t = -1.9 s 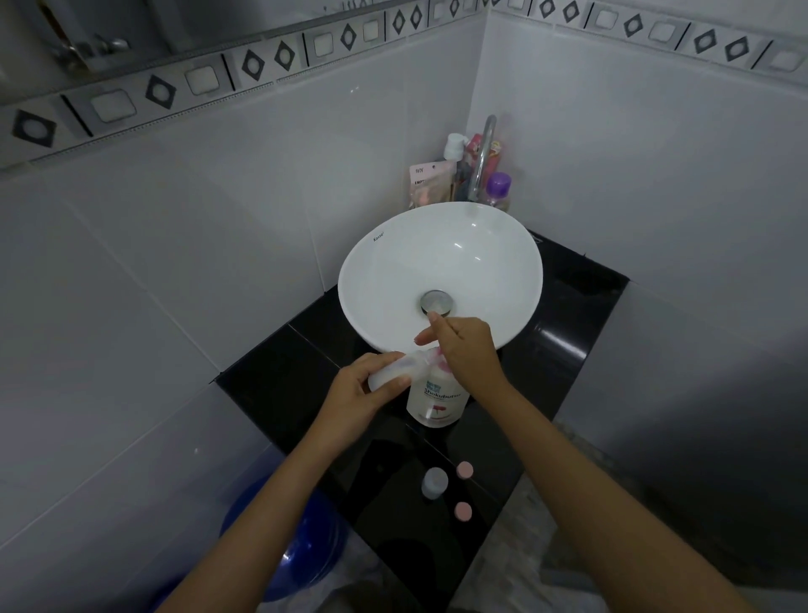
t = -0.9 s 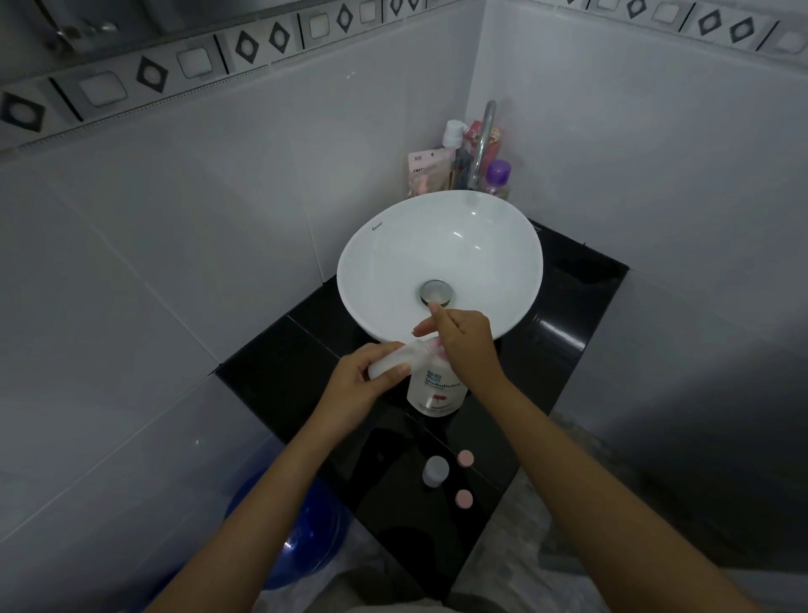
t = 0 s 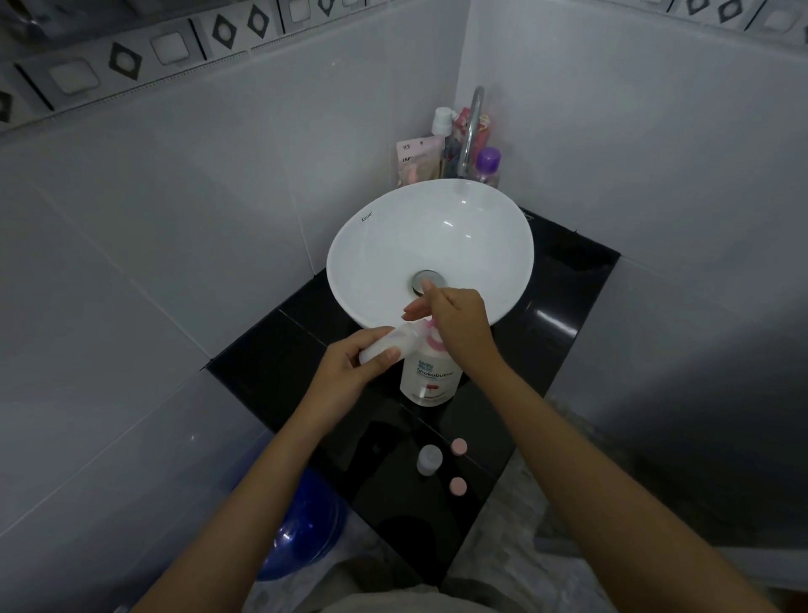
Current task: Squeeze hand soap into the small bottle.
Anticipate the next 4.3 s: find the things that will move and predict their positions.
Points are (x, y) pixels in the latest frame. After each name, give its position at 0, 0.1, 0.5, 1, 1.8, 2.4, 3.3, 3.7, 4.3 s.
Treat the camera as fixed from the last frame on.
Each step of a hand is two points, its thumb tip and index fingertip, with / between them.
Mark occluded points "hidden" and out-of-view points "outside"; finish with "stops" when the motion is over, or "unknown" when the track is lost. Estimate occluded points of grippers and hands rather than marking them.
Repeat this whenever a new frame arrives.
small translucent bottle: (391, 345) (391, 347) (402, 357) (391, 388) (383, 454) stops
small translucent bottle: (429, 460) (429, 460) (429, 460) (429, 460) (429, 460) (411, 400) (388, 347) stops
left hand: (395, 351)/(402, 327) (396, 352)/(403, 329) (409, 369)/(408, 337) (403, 403)/(396, 374) (422, 475)/(406, 419) (421, 409)/(412, 383) (408, 353)/(402, 321) stops

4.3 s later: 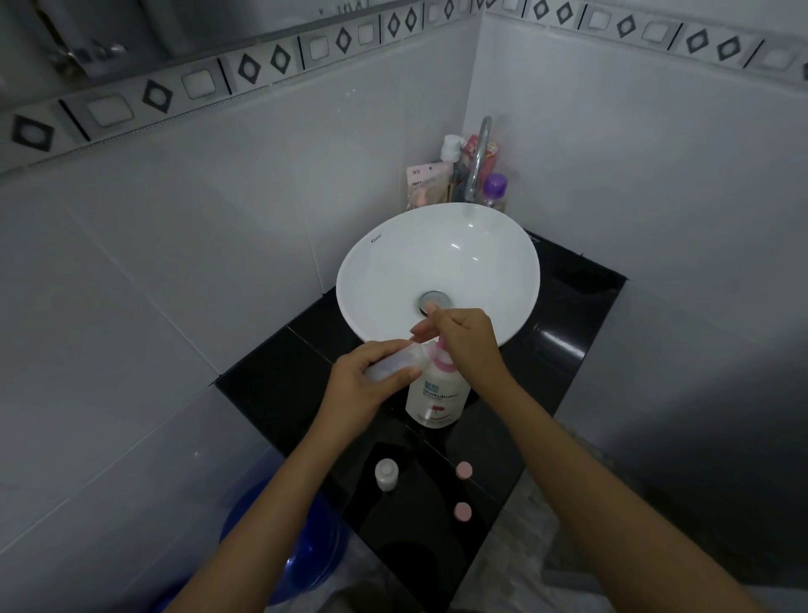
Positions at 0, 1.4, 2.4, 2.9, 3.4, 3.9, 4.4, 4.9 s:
right hand: (431, 302)/(415, 329) (434, 315)/(415, 341) (435, 315)/(415, 341) (435, 310)/(415, 334) (437, 307)/(417, 334) (433, 303)/(419, 328) (432, 316)/(416, 343) (437, 300)/(437, 305)

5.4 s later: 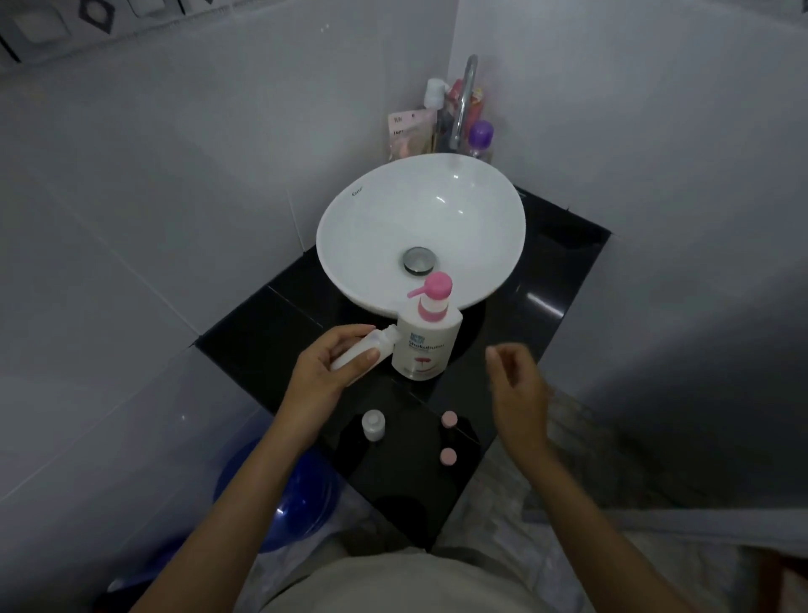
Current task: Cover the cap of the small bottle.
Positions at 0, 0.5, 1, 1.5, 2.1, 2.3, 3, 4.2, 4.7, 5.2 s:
small translucent bottle: (365, 351) (388, 395) (392, 375) (403, 362) (408, 363) (406, 365) (407, 371) (415, 370) (430, 383) (416, 431)
small pink cap: (449, 418) (449, 420) (451, 355) (453, 350) (456, 354) (455, 355) (454, 357) (462, 358) (468, 360) (421, 420)
left hand: (376, 352)/(378, 329) (399, 396)/(401, 378) (402, 376)/(407, 356) (416, 362)/(422, 342) (420, 364)/(425, 341) (421, 363)/(427, 341) (422, 364)/(431, 345) (430, 371)/(433, 343) (444, 376)/(445, 352) (367, 395)/(373, 380)
right hand: (486, 350)/(484, 358) (440, 425)/(453, 421) (454, 360)/(447, 344) (454, 358)/(447, 335) (459, 347)/(453, 341) (456, 353)/(450, 349) (459, 350)/(454, 329) (465, 349)/(455, 353) (466, 358)/(462, 344) (420, 419)/(419, 407)

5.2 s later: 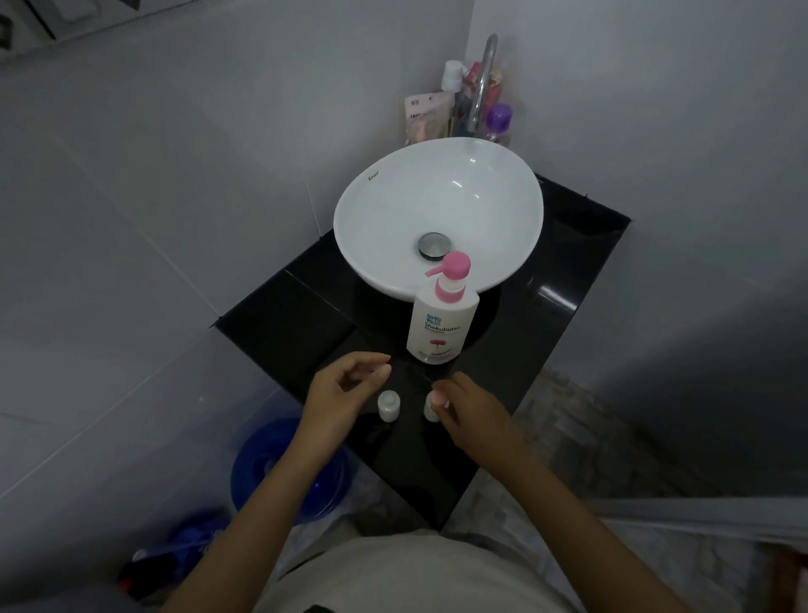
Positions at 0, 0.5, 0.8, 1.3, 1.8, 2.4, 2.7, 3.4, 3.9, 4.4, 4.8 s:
small translucent bottle: (389, 406) (389, 406) (389, 406) (386, 394) (390, 371) (445, 354) (447, 361) (448, 354) (446, 354) (452, 357) (453, 357)
small pink cap: (465, 436) (465, 436) (465, 436) (463, 440) (470, 390) (503, 328) (501, 345) (505, 344) (501, 345) (506, 352) (506, 350)
left hand: (385, 372)/(390, 358) (395, 396)/(390, 366) (387, 436)/(385, 388) (387, 407)/(387, 379) (392, 385)/(393, 344) (441, 367)/(453, 329) (451, 367)/(462, 333) (448, 356)/(462, 331) (449, 355)/(465, 330) (454, 357)/(469, 333) (457, 356)/(472, 335)
right hand: (436, 398)/(434, 387) (434, 411)/(435, 371) (453, 420)/(457, 386) (451, 439)/(457, 412) (467, 388)/(467, 378) (494, 342)/(489, 308) (491, 357)/(483, 326) (502, 336)/(490, 331) (492, 359)/(486, 330) (507, 340)/(491, 343) (503, 349)/(496, 331)

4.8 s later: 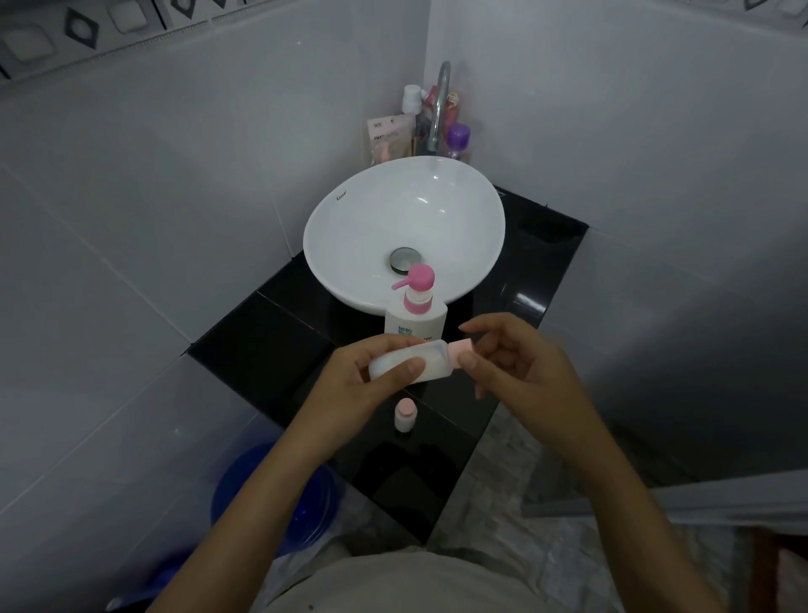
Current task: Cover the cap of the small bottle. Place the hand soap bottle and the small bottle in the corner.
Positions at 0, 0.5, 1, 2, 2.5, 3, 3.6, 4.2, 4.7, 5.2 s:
white soap bottle with pink pump: (415, 325) (415, 325) (415, 325) (415, 325) (415, 325) (413, 323) (395, 323) (212, 277) (185, 278) (181, 273)
small translucent bottle: (412, 363) (413, 360) (412, 364) (376, 415) stops
small pink cap: (461, 353) (462, 347) (457, 346) (375, 404) stops
left hand: (420, 363)/(435, 342) (418, 360)/(430, 337) (425, 374)/(424, 341) (379, 424)/(382, 403) (366, 371)/(365, 338) (395, 348)/(394, 317) (377, 344)/(380, 317) (224, 310)/(207, 297) (199, 310)/(181, 303) (196, 306)/(178, 299)
right hand: (463, 353)/(458, 337) (459, 355)/(450, 344) (453, 348)/(447, 336) (441, 392)/(444, 380) (445, 372)/(456, 348) (429, 349)/(429, 324) (416, 345)/(411, 322) (260, 294)/(245, 271) (230, 292)/(216, 274) (228, 288)/(216, 271)

